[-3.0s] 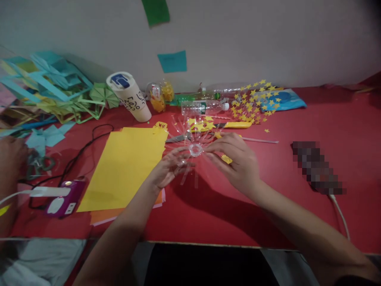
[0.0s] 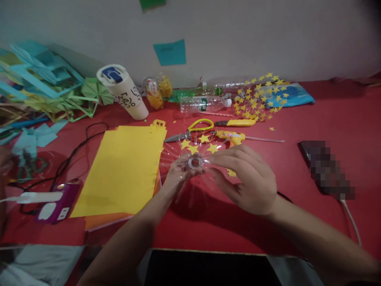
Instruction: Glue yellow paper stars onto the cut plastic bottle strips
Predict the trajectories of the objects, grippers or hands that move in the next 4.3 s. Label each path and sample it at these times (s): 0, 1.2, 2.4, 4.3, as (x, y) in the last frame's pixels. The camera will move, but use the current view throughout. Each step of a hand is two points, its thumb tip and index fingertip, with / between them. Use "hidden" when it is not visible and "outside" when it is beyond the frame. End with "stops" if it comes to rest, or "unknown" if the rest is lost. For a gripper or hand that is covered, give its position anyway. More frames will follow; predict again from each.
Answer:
left hand: (203, 170)/(197, 159) (202, 166)/(195, 157) (204, 165)/(191, 158) (199, 166)/(185, 160)
right hand: (211, 167)/(206, 168) (209, 169)/(200, 166) (203, 175)/(196, 176) (204, 172)/(205, 167)

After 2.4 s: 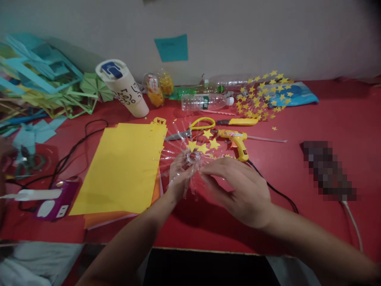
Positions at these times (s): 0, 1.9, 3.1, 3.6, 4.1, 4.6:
right hand: (205, 175)/(198, 177) (206, 172)/(207, 166) (208, 161)/(209, 162) (221, 175)/(213, 180) (231, 151)/(229, 152) (219, 144)/(219, 129)

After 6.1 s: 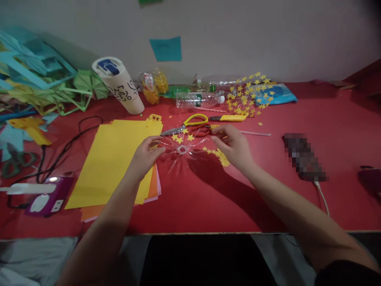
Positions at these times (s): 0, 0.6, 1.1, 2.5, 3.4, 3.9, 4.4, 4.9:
yellow hot glue gun: (219, 129) (219, 129) (219, 129) (219, 129) (219, 129) (219, 129) (232, 123) (218, 128)
yellow paper star: hidden hidden hidden (206, 159) (204, 161) (195, 156) (181, 147) (179, 145)
left hand: (165, 147)/(164, 140) (166, 136)/(168, 129) (168, 141)/(173, 138) (200, 159)/(204, 167) (200, 163)/(201, 170) (191, 159)/(193, 167) (176, 150)/(179, 157) (175, 150)/(177, 156)
right hand: (212, 139)/(210, 137) (211, 149)/(213, 152) (210, 154)/(212, 160) (214, 155)/(214, 159) (205, 158)/(206, 159) (221, 140)/(225, 144) (231, 135)/(236, 135) (217, 150)/(218, 149)

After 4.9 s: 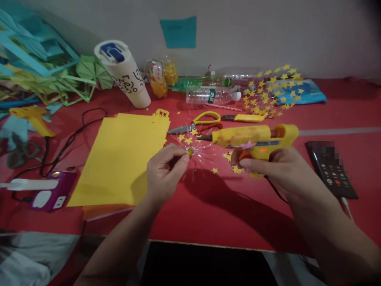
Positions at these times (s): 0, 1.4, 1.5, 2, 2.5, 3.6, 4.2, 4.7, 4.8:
yellow hot glue gun: (253, 141) (240, 156) (240, 157) (240, 158) (255, 128) (241, 131) stops
yellow paper star: (190, 151) (187, 150) (187, 150) (187, 150) (198, 158) (215, 179) hidden hidden hidden
left hand: (185, 156)/(187, 163) (184, 154)/(188, 161) (184, 154)/(188, 161) (184, 153)/(188, 160) (193, 160)/(194, 168) (212, 181)/(209, 185) (207, 172)/(206, 175) (197, 151)/(200, 145) (198, 149)/(201, 144)
right hand: (237, 160)/(235, 158) (228, 166)/(222, 169) (227, 166)/(221, 169) (226, 168)/(227, 175) (246, 144)/(245, 140) (220, 176)/(216, 177) (222, 165)/(217, 173) (213, 150)/(210, 157) (212, 151)/(210, 157)

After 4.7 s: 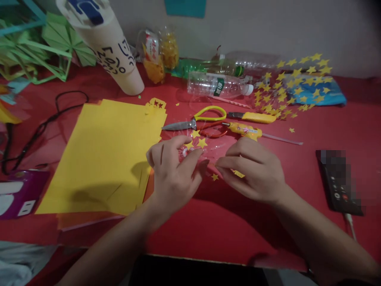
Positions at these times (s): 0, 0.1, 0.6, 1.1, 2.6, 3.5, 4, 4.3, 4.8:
left hand: (198, 159)/(203, 152) (200, 157)/(204, 151) (195, 161)/(207, 160) (198, 163)/(209, 167) (201, 162)/(209, 168) (198, 161)/(205, 163) (193, 158)/(201, 160) stops
right hand: (220, 163)/(216, 170) (218, 163)/(215, 170) (220, 162)/(216, 168) (220, 164)/(219, 172) (219, 163)/(219, 169) (219, 162)/(214, 161) (215, 166)/(207, 164) (215, 165)/(207, 164) (214, 163)/(205, 160)

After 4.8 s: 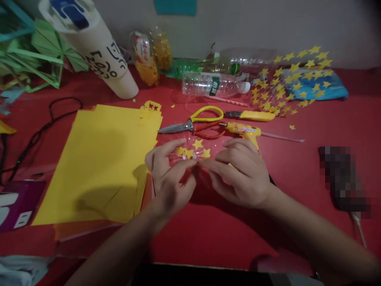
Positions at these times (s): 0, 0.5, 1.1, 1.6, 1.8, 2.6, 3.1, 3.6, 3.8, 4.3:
yellow hot glue gun: (246, 132) (246, 132) (246, 132) (246, 132) (246, 132) (246, 132) (246, 132) (246, 132) (246, 132) (253, 135)
yellow paper star: hidden hidden hidden hidden hidden hidden (241, 177) (207, 201) (208, 200) (181, 172)
left hand: (192, 161)/(196, 163) (190, 164)/(195, 161) (163, 159)/(170, 159) (172, 164)/(178, 165) (173, 163)/(177, 164) (175, 168)/(180, 170) (199, 203)/(208, 205) (208, 206)/(212, 220) (199, 201)/(205, 214) (175, 174)/(178, 188)
right hand: (211, 168)/(201, 165) (223, 158)/(214, 152) (204, 190)/(202, 186) (232, 177)/(223, 173) (238, 160)/(236, 161) (226, 159)/(229, 165) (246, 175)/(238, 177) (222, 209)/(203, 207) (244, 168)/(238, 166) (253, 136)/(258, 145)

